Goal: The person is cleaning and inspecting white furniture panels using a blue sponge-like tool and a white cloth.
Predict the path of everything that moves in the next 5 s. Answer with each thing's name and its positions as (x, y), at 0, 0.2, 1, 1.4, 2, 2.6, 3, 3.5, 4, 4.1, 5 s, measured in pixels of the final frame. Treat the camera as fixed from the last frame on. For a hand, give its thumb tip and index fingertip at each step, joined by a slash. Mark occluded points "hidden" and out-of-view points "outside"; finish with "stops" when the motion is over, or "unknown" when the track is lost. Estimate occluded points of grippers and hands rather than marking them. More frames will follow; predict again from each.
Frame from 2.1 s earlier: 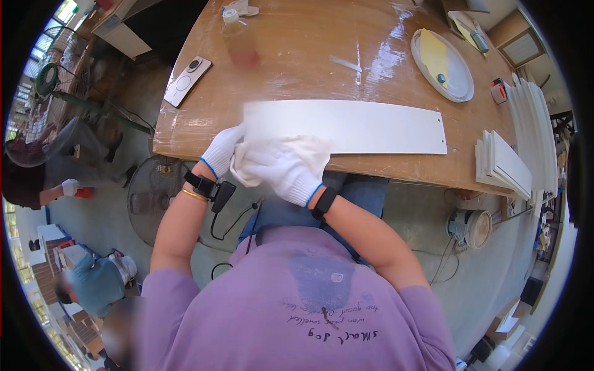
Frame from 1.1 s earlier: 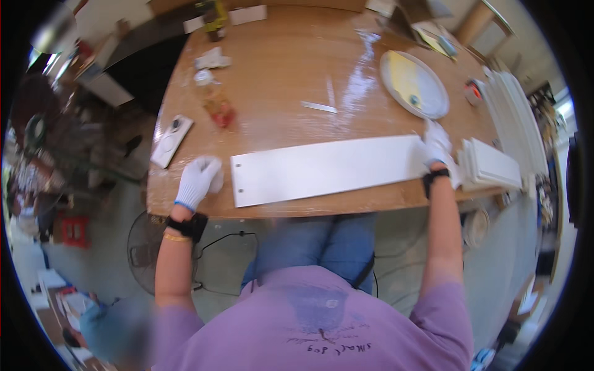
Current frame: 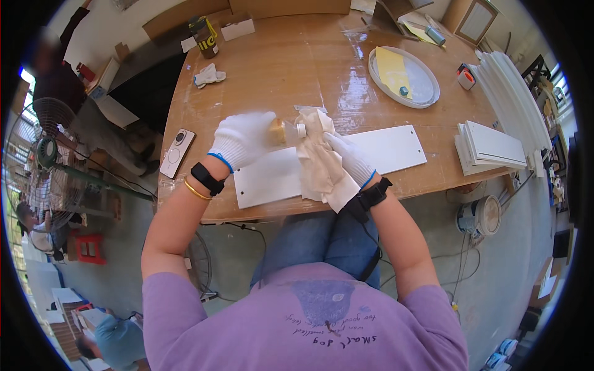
long white panel: (357, 156) (357, 156) (357, 156) (327, 169) (327, 163) (330, 167) (328, 160) (317, 166) (338, 160) (339, 160) (328, 161)
white wiping cloth: (320, 158) (321, 156) (398, 127) (395, 142) (395, 134) (367, 144) (256, 159) (334, 144) (317, 173) (324, 175) (280, 192)
plastic bottle with red label and white cap: (274, 132) (274, 128) (211, 108) (217, 111) stops
left hand: (267, 144)/(271, 118) (265, 142)/(270, 116) (225, 115)/(201, 101) (266, 217)/(250, 190) (267, 202)/(248, 179) (270, 206)/(248, 184) (263, 201)/(246, 181) (263, 202)/(246, 186) (262, 200)/(245, 185) (261, 201)/(245, 186) (243, 171)/(234, 169)
right hand: (326, 137)/(315, 131) (328, 134)/(315, 131) (400, 129)/(402, 117) (392, 135)/(391, 124) (388, 131)/(388, 120) (362, 145)/(360, 134) (250, 166)/(249, 151) (330, 143)/(328, 135) (279, 176)/(283, 164) (287, 177)/(285, 164) (254, 214)/(242, 202)

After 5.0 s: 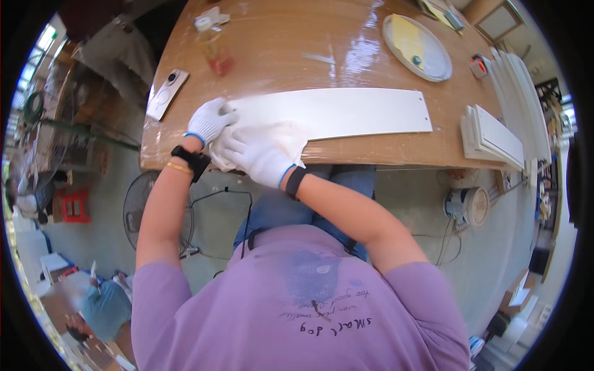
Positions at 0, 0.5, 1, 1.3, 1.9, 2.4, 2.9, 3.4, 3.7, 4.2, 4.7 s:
long white panel: (329, 113) (328, 115) (330, 116) (326, 116) (345, 102) (344, 102) (348, 93) (343, 101) (342, 100) (341, 97) (345, 102)
white wiping cloth: (274, 141) (408, 127) (423, 129) (392, 117) (298, 109) (261, 100) (296, 111) (251, 112) (276, 127) (293, 126) (286, 122)
left hand: (235, 118)/(225, 115) (231, 118)/(233, 99) (227, 120)/(230, 102) (225, 122)/(228, 104) (242, 104)/(243, 102) (239, 101)/(239, 103) (240, 101)/(240, 104) (247, 99)/(240, 100) (245, 100)/(239, 99) (246, 102)/(241, 101) (248, 101)/(244, 101)
right hand: (243, 163)/(231, 150) (404, 139)/(407, 125) (416, 143)/(420, 123) (397, 140)/(395, 119) (261, 116)/(260, 100) (262, 119)/(251, 104) (306, 121)/(297, 109) (247, 128)/(237, 115) (265, 153)/(243, 143) (305, 138)/(293, 123) (273, 135)/(265, 125)

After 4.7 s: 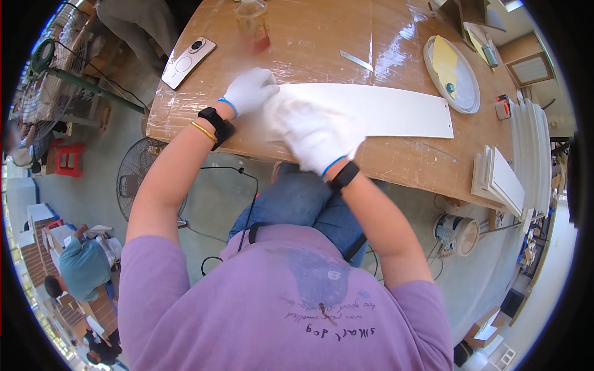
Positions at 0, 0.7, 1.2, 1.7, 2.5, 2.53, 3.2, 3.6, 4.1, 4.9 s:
long white panel: (369, 109) (361, 110) (357, 110) (364, 110) (358, 115) (357, 116) (344, 115) (345, 114) (344, 114) (379, 104)
white wiping cloth: (311, 119) (339, 149) (372, 98) (335, 139) (381, 110) (380, 111) (360, 115) (362, 117) (361, 116) (348, 114)
right hand: (295, 130)/(289, 117) (308, 163)/(297, 148) (375, 103)/(376, 87) (306, 142)/(302, 123) (371, 108)/(375, 97) (372, 106)/(378, 95) (349, 101)/(362, 85) (349, 102)/(360, 86) (349, 102)/(361, 86) (327, 115)/(324, 102)

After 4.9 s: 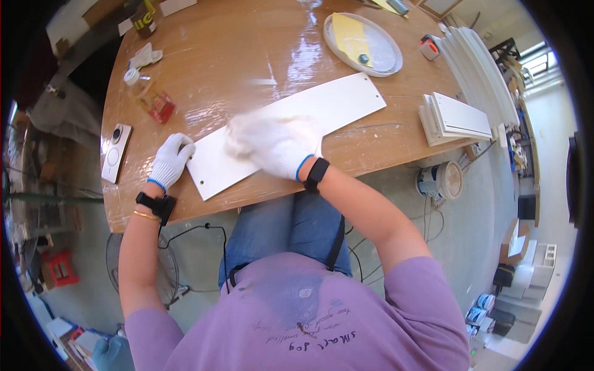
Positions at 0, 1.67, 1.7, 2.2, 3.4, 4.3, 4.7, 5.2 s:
long white panel: (302, 109) (305, 132) (305, 131) (301, 136) (283, 156) (278, 159) (271, 186) (281, 186)
white wiping cloth: (274, 134) (372, 100) (372, 100) (319, 158) (377, 108) (400, 120) stops
left hand: (190, 147)/(188, 148) (227, 212)/(223, 172) (229, 211)/(226, 172) (234, 207)/(241, 185) (174, 217)/(179, 206) (162, 189)/(175, 187) (158, 199)/(171, 204) (164, 192)/(180, 195)
right hand: (255, 144)/(247, 133) (363, 94)/(366, 86) (362, 95)/(364, 87) (328, 154)/(325, 136) (386, 85)/(387, 76) (450, 70)/(454, 62) (434, 66)/(436, 56) (427, 59)/(432, 57)

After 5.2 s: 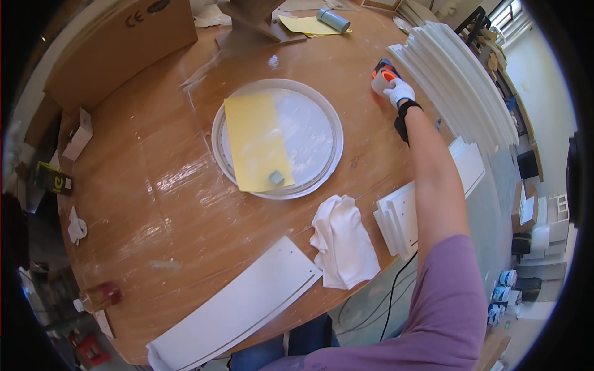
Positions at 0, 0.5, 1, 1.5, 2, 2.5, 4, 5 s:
long white panel: (243, 304) (236, 305) (225, 310) (221, 303) stops
white wiping cloth: (343, 243) (343, 243) (343, 243) (339, 228) (334, 212) (301, 251) (223, 329) (276, 272)
plastic bottle with red label and white cap: (99, 297) (99, 297) (99, 297) (99, 297) (99, 297) (99, 297) (115, 299) (111, 298)
orange and blue tape dispenser: (384, 78) (162, 144) (97, 220) (87, 259) hidden hidden hidden hidden
left hand: (150, 343)/(162, 337) (160, 338)/(166, 334) (166, 342)/(170, 332) (163, 340)/(164, 328) (159, 338)/(161, 326) (156, 340)/(156, 329) (129, 296)/(102, 277) (126, 293)/(97, 271)
right hand: (384, 91)/(390, 83) (236, 131)/(238, 114) (122, 213)/(118, 194) (238, 238)/(243, 208) (328, 216)/(340, 188) (293, 232)/(300, 206) (217, 314)/(203, 299) (270, 248)/(268, 224)

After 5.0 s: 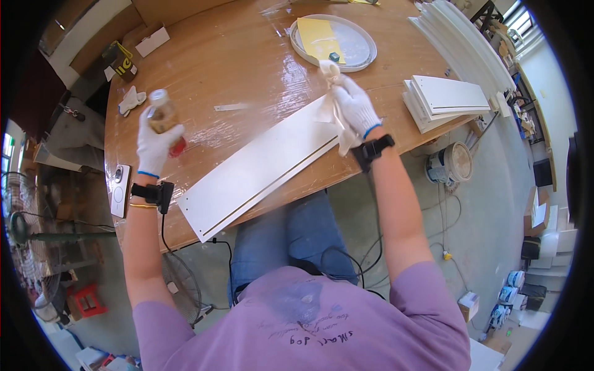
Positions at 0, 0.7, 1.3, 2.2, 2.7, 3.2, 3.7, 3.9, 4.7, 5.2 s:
long white panel: (269, 163) (269, 163) (267, 166) (274, 164) (257, 180) (279, 152) (272, 161) (272, 161) (272, 158) (265, 159)
white wiping cloth: (336, 107) (351, 99) (305, 120) (199, 206) (224, 182) (233, 180) (345, 152) (349, 147) (327, 156) (305, 121)
plastic bottle with red label and white cap: (165, 122) (144, 139) stops
left hand: (181, 127)/(159, 106) (183, 199)/(153, 180) (217, 238)/(188, 212) (222, 236)/(192, 217) (222, 235)/(191, 215) (217, 238)/(190, 218) (216, 236)/(189, 216) unknown
right hand: (332, 90)/(330, 79) (345, 98)/(340, 87) (302, 132)/(297, 114) (198, 206)/(188, 198) (239, 169)/(229, 158) (234, 191)/(216, 174) (351, 132)/(356, 122) (353, 131)/(356, 124) (317, 145)/(314, 135) (288, 118)/(284, 115)

